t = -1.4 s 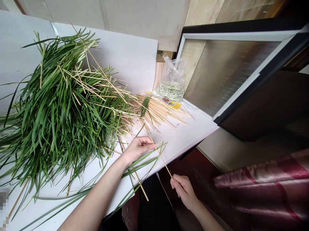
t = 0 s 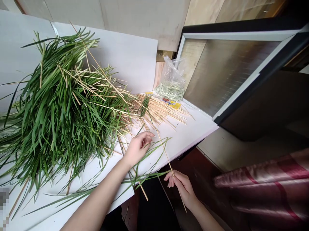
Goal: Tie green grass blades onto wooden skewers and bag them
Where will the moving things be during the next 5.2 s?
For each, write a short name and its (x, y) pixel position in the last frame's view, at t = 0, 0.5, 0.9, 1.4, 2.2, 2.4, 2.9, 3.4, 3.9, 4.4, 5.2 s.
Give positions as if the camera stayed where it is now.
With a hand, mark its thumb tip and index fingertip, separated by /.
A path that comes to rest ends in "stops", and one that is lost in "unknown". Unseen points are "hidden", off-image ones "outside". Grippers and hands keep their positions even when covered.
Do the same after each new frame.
wooden skewer: (172, 171) (175, 186) (176, 186) (171, 171) (166, 168) (166, 168) (166, 169) stops
green grass blade: (113, 183) (111, 185) (108, 185) (116, 166) (123, 169) (123, 169) (124, 170) (126, 168) stops
left hand: (149, 142)/(155, 138) (168, 181)/(164, 167) (160, 169)/(160, 168) (150, 137)/(147, 137) (148, 137)/(148, 133) (148, 133)/(147, 132) (144, 133)/(145, 132) (144, 136)/(148, 134) (144, 136)/(148, 134) stops
right hand: (174, 176)/(173, 190) (173, 177)/(172, 191) (173, 177)/(172, 192) (173, 175)/(168, 185) (170, 175)/(167, 186) (170, 175)/(166, 187) (169, 176)/(166, 188) (169, 176)/(167, 188) (169, 176)/(167, 188) (169, 177)/(168, 189) (169, 177)/(170, 190)

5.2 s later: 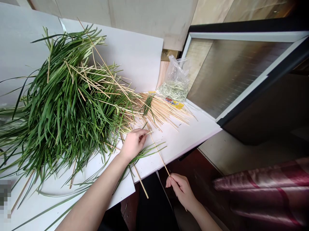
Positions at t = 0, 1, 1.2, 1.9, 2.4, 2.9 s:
wooden skewer: (167, 170) (167, 170) (167, 170) (142, 126) (80, 17) outside
green grass blade: (128, 166) (130, 164) (131, 163) (95, 119) (30, 39) outside
left hand: (145, 136)/(151, 135) (152, 134)/(150, 136) (153, 134)/(151, 136) (139, 123)/(140, 114) unknown

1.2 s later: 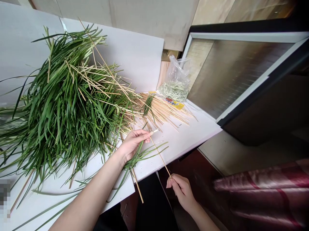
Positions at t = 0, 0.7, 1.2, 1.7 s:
wooden skewer: (168, 171) (143, 126) (81, 16) outside
green grass blade: (131, 163) (96, 119) (30, 37) outside
left hand: (153, 134)/(151, 136) (139, 123)/(140, 114) unknown

